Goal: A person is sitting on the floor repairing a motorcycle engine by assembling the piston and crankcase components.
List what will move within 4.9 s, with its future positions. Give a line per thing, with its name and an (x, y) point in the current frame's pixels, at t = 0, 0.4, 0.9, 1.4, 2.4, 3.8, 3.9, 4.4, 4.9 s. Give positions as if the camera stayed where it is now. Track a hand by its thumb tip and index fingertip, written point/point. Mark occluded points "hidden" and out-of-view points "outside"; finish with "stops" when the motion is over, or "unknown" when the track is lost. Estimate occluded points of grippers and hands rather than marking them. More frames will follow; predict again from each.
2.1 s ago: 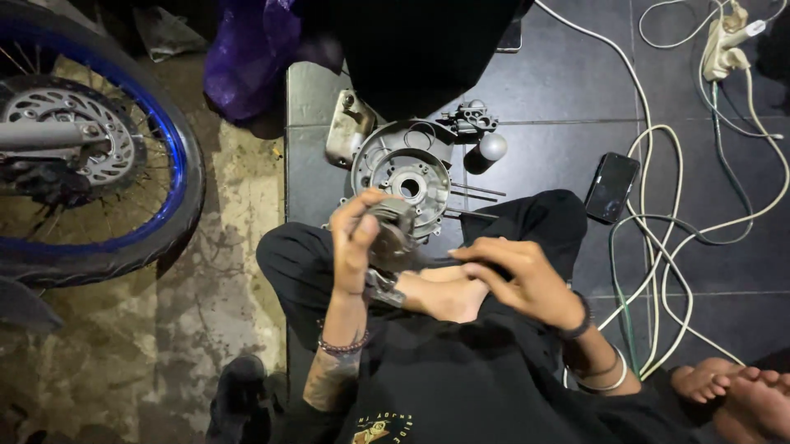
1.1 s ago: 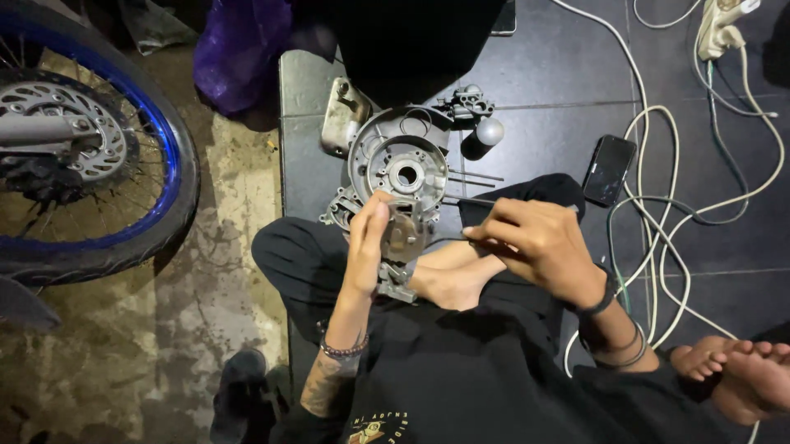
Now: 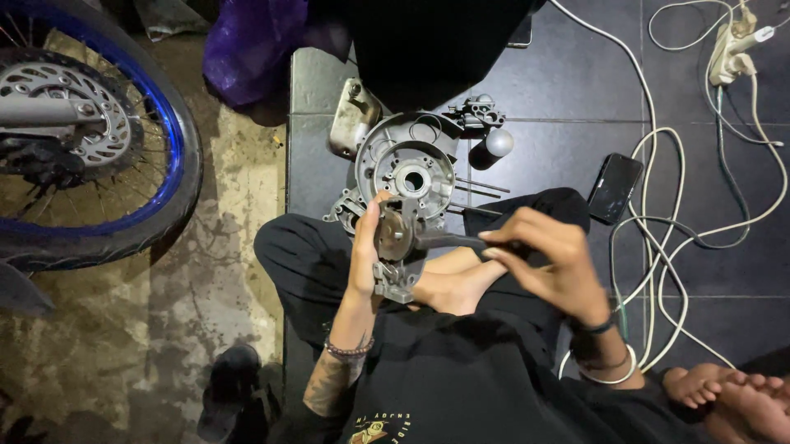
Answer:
grey domed metal engine part: (396, 238) (398, 239) (401, 248) (403, 252) (398, 248) (402, 237) (407, 240) (358, 234) (362, 228)
small black wire brush: (459, 243) (436, 265) (431, 225) (433, 233) (423, 240) (433, 249) (438, 252) (446, 242) (425, 258)
left hand: (373, 201)/(405, 213) (358, 216)/(395, 207) (375, 225)/(402, 217) (373, 224)/(402, 215) (367, 224)/(397, 218) (391, 242)/(416, 208) (399, 242)/(422, 211) (306, 203)/(366, 191) (311, 205)/(359, 182)
right hand: (488, 248)/(487, 242) (440, 279)/(434, 255) (449, 252)/(441, 230) (449, 264)/(444, 239) (438, 265)/(430, 243) (458, 265)/(443, 256) (453, 274)/(441, 265) (474, 257)/(460, 243) (439, 266)/(431, 252)

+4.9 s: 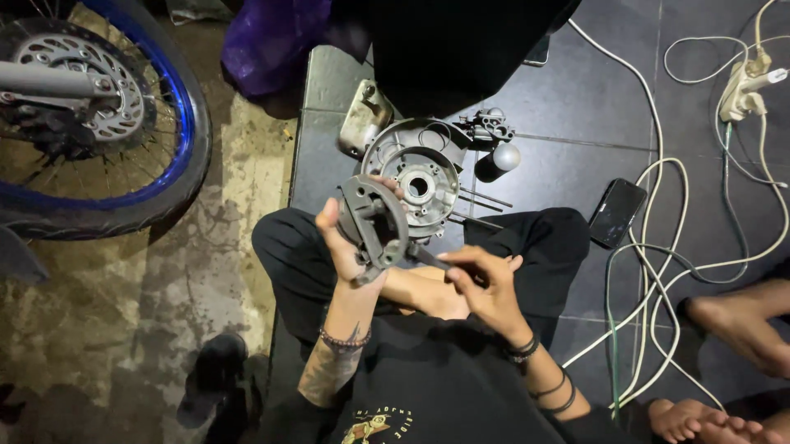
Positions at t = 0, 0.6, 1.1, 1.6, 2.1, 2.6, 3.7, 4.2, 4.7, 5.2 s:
grey domed metal engine part: (373, 224) (390, 221) (392, 217) (388, 225) (393, 223) (412, 242) (401, 262) (464, 255) (440, 259) (427, 223)
small black wire brush: (432, 260) (422, 275) (416, 273) (424, 275) (456, 247) (445, 252) hidden hidden (512, 234) (499, 257)
left hand: (325, 197)/(374, 179) (343, 186)/(375, 165) (345, 184)/(374, 160) (340, 199)/(371, 170) (399, 243)/(392, 186) (445, 256)/(435, 213) (436, 260)/(418, 229) (498, 295)/(481, 224) (471, 316)/(454, 220) (395, 179)/(323, 132)
right hand: (445, 270)/(439, 255) (438, 283)/(436, 274) (431, 282)/(428, 270) (439, 281)/(435, 271) (467, 263)/(464, 247) (446, 256)/(436, 256) (437, 272)/(431, 260) (475, 288)/(480, 276) (522, 264)/(523, 247) (508, 281)/(507, 267)

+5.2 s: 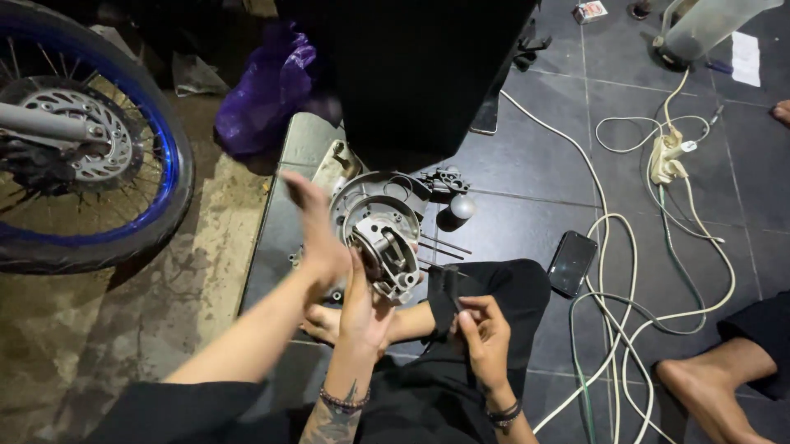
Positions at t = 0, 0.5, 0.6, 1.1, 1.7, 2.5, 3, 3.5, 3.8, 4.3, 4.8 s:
grey domed metal engine part: (385, 257) (420, 260) (431, 267) (419, 272) (448, 271) (395, 264) (385, 266) (380, 263) (377, 268) (380, 261) (379, 261)
small black wire brush: (453, 294) (510, 275) (513, 259) (478, 219) (493, 285) (465, 330) (584, 248) (571, 247) (445, 272) (418, 282) (421, 282)
left hand: (358, 219)/(296, 176) (400, 234)/(439, 229) (386, 247)/(443, 226) (354, 269)/(427, 249) (389, 258)/(452, 244) (340, 261)/(400, 224) (345, 252)/(397, 225) (343, 255)/(383, 223) (342, 277)/(371, 228) (368, 274)/(380, 237) (372, 266)/(380, 239)
right hand: (462, 316)/(461, 303) (497, 307)/(525, 271) (479, 320)/(523, 253) (437, 271)/(493, 206) (466, 283)/(508, 234) (428, 310)/(461, 265) (587, 266)/(605, 237) (561, 259)/(590, 239) (463, 274)/(457, 263) (426, 287)/(429, 282) (430, 282)/(432, 289)

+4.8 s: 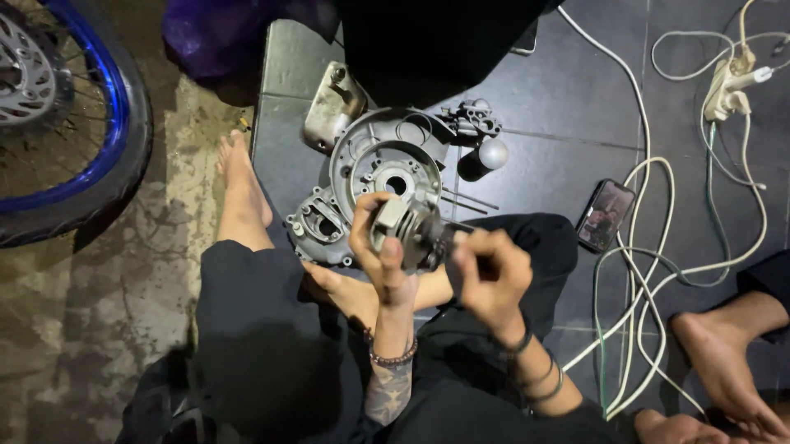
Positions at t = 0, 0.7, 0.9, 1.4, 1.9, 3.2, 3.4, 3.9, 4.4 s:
grey domed metal engine part: (405, 231) (407, 229) (406, 232) (413, 237) (411, 239) (414, 240) (417, 242) (403, 240) (422, 263)
small black wire brush: (447, 243) (456, 228) (453, 228) (468, 226) (472, 229) (473, 228) (474, 234) (439, 246) (455, 253)
left hand: (400, 242)/(401, 198) (408, 243)/(404, 200) (408, 252)/(404, 202) (425, 241)/(414, 208) (410, 254)/(408, 214) (420, 255)/(414, 214) (424, 262)/(417, 215) (399, 258)/(397, 212) (433, 287)/(411, 238)
right hand: (457, 243)/(460, 252) (466, 245)/(470, 255) (471, 234)/(473, 242) (485, 235)/(486, 241) (483, 242)/(482, 244) (488, 240)/(486, 238) (488, 245)/(487, 241) (452, 258)/(457, 254) (469, 265)/(466, 260)

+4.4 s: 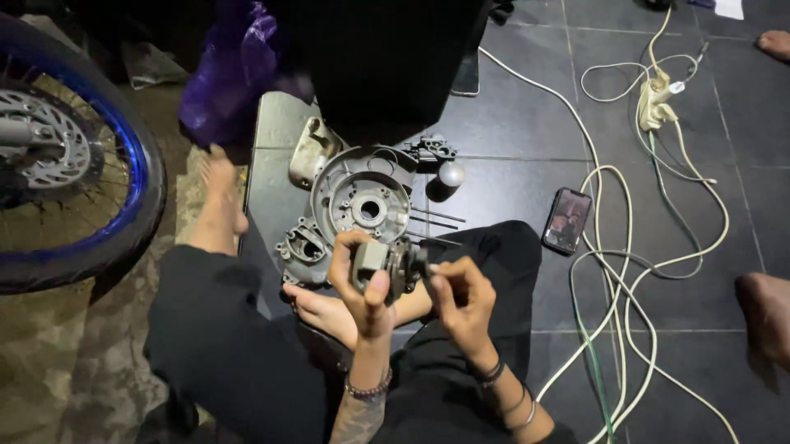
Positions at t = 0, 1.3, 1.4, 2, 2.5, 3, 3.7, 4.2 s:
grey domed metal engine part: (384, 265) (372, 264) (378, 263) (361, 272) (371, 263) (397, 259) (408, 266) (408, 267)
small black wire brush: (422, 268) (405, 257) (406, 256) (384, 251) (415, 236) (408, 312) (416, 308) (416, 310)
left hand: (389, 278)/(376, 250) (357, 262)/(360, 244) (366, 263)/(367, 244) (342, 271)/(348, 247) (372, 263)/(363, 245) (213, 349)/(205, 344) outside outside
right hand: (435, 276)/(433, 274) (409, 263)/(413, 264) (414, 264)/(415, 259) (395, 264)/(397, 257) (389, 285)/(397, 221) (416, 244)/(412, 264) (431, 253)/(419, 270) (430, 260)/(421, 266)

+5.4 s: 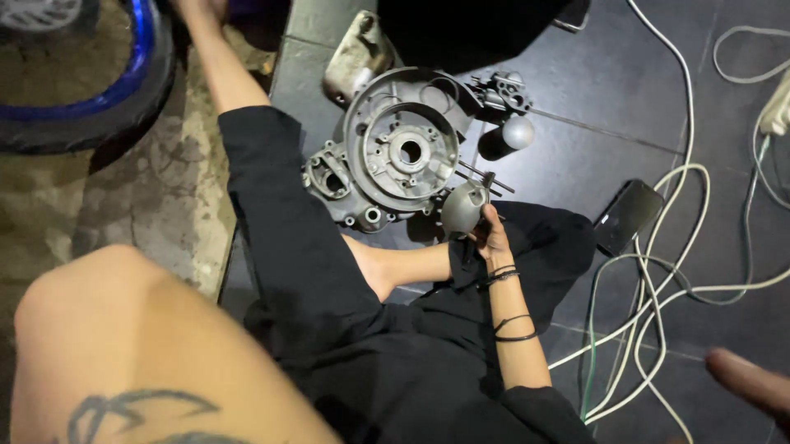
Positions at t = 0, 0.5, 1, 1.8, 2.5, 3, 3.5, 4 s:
grey domed metal engine part: (463, 208) (453, 199) (467, 200) (462, 192) (460, 180) (454, 174) (428, 151) (418, 139)
small black wire brush: (467, 252) (460, 241) (470, 242) (468, 235) (467, 226) (459, 222) (473, 155) (720, 161)
right hand: (485, 201)/(483, 202) (477, 196)/(477, 198) (495, 193)/(488, 194) (483, 186)/(481, 188) (484, 175)/(482, 179) (479, 167)/(475, 174) (457, 159)/(470, 149) (682, 189)/(738, 126)

